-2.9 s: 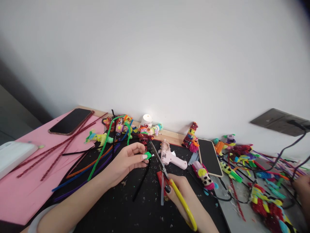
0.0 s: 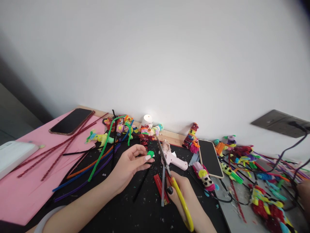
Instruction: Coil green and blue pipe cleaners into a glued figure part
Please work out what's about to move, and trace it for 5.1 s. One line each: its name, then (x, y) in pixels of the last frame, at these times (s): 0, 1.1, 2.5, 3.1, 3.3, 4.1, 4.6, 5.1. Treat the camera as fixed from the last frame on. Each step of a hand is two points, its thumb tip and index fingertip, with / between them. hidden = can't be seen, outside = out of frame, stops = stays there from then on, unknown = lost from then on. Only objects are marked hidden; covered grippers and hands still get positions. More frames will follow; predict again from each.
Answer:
right hand: (164, 188)/(161, 192) (165, 186)/(174, 184) (167, 185)/(176, 189) (167, 184)/(173, 192) (168, 183)/(173, 193) (171, 181)/(171, 181) (165, 186)/(174, 185) (165, 187)/(175, 186)

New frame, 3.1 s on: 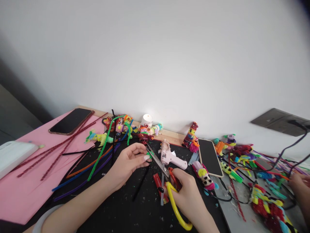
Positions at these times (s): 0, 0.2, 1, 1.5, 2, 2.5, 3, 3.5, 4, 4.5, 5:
scissors with yellow and red handles: (170, 181) (170, 180) (175, 175) (168, 178) (168, 178) (168, 179) (167, 178) (167, 178) (167, 179) (167, 181) (176, 174)
right hand: (167, 183)/(172, 191) (168, 182)/(172, 192) (171, 180)/(171, 180) (165, 185)/(173, 184) (165, 186)/(174, 185) (165, 186)/(176, 187) (163, 184)/(175, 186) (163, 183)/(175, 187) (164, 184)/(175, 188) (162, 184)/(175, 189) (170, 180)/(175, 178)

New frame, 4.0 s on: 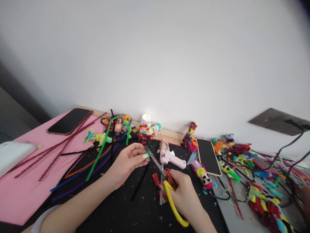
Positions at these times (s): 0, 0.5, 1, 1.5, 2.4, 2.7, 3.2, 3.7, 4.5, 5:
scissors with yellow and red handles: (166, 179) (166, 180) (175, 174) (168, 176) (166, 177) (167, 179) (171, 175) (166, 179) stops
right hand: (163, 184)/(173, 187) (161, 184)/(174, 189) (169, 179)/(174, 178) (167, 181)/(173, 182) (166, 183)/(173, 185) (164, 183)/(175, 186) (165, 182)/(169, 179) (164, 187)/(171, 186) (159, 189)/(171, 188) (159, 190)/(170, 188)

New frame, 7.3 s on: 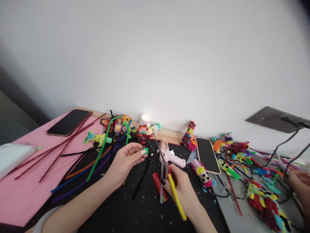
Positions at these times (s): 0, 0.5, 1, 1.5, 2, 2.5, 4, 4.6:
small green pipe cleaner coil: (146, 151) (148, 153) (148, 154) (148, 155) (147, 153) (147, 153) (148, 156) (150, 159)
scissors with yellow and red handles: (170, 174) (165, 177) (165, 177) (165, 178) (170, 173) (166, 177) (165, 177) (167, 180)
left hand: (145, 151)/(142, 149) (148, 154)/(143, 151) (147, 154)/(143, 151) (147, 155)/(144, 152) (146, 154)/(143, 150) (147, 154)/(143, 151) (149, 157)/(145, 154) (149, 159)/(144, 156)
right hand: (162, 179)/(168, 181) (160, 186)/(169, 184) (160, 186)/(170, 185) (160, 184)/(170, 187) (164, 180)/(171, 182) (162, 183)/(171, 185) (161, 185)/(169, 184) (162, 184)/(173, 188)

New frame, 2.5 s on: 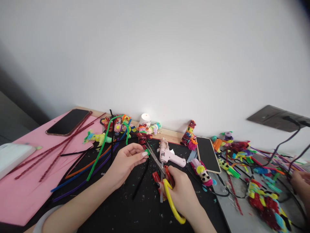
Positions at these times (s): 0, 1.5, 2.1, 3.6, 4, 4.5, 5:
small green pipe cleaner coil: (147, 152) (147, 155) (149, 158) (149, 159) (147, 154) (141, 147) (135, 137)
scissors with yellow and red handles: (166, 177) (165, 176) (167, 179) (169, 177) (174, 170) (168, 171) (143, 175)
left hand: (147, 153)/(143, 150) (149, 156)/(145, 154) (149, 158)/(144, 155) (149, 158)/(141, 152) (146, 153)/(144, 151) (140, 146)/(140, 141) (132, 140)/(133, 134)
right hand: (162, 183)/(171, 184) (161, 184)/(169, 183) (162, 183)/(173, 187) (163, 184)/(176, 185) (169, 173)/(177, 178) (165, 174)/(174, 180) (145, 183)/(151, 178)

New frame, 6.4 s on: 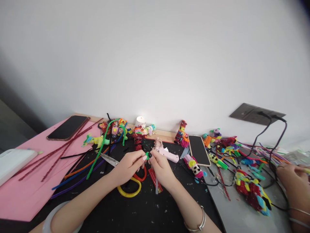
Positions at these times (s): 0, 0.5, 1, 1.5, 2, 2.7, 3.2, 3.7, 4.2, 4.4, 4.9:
small green pipe cleaner coil: (148, 155) (147, 159) (141, 150) (140, 147) (143, 151) (148, 156) (152, 160) stops
red lighter: (155, 180) (155, 180) (152, 177) (155, 162) (163, 155) (162, 166) (158, 164) stops
left hand: (147, 157)/(143, 167) (147, 156)/(140, 167) (140, 149)/(140, 157) (138, 147)/(138, 155) (141, 150)/(142, 157) (147, 155)/(146, 163) (151, 158)/(149, 167) stops
right hand: (150, 155)/(151, 163) (158, 152)/(158, 160) (154, 173)/(156, 172) (158, 157)/(161, 156) (166, 155)/(160, 155) (162, 157)/(160, 170) (160, 157)/(160, 170) (160, 154)/(160, 169) stops

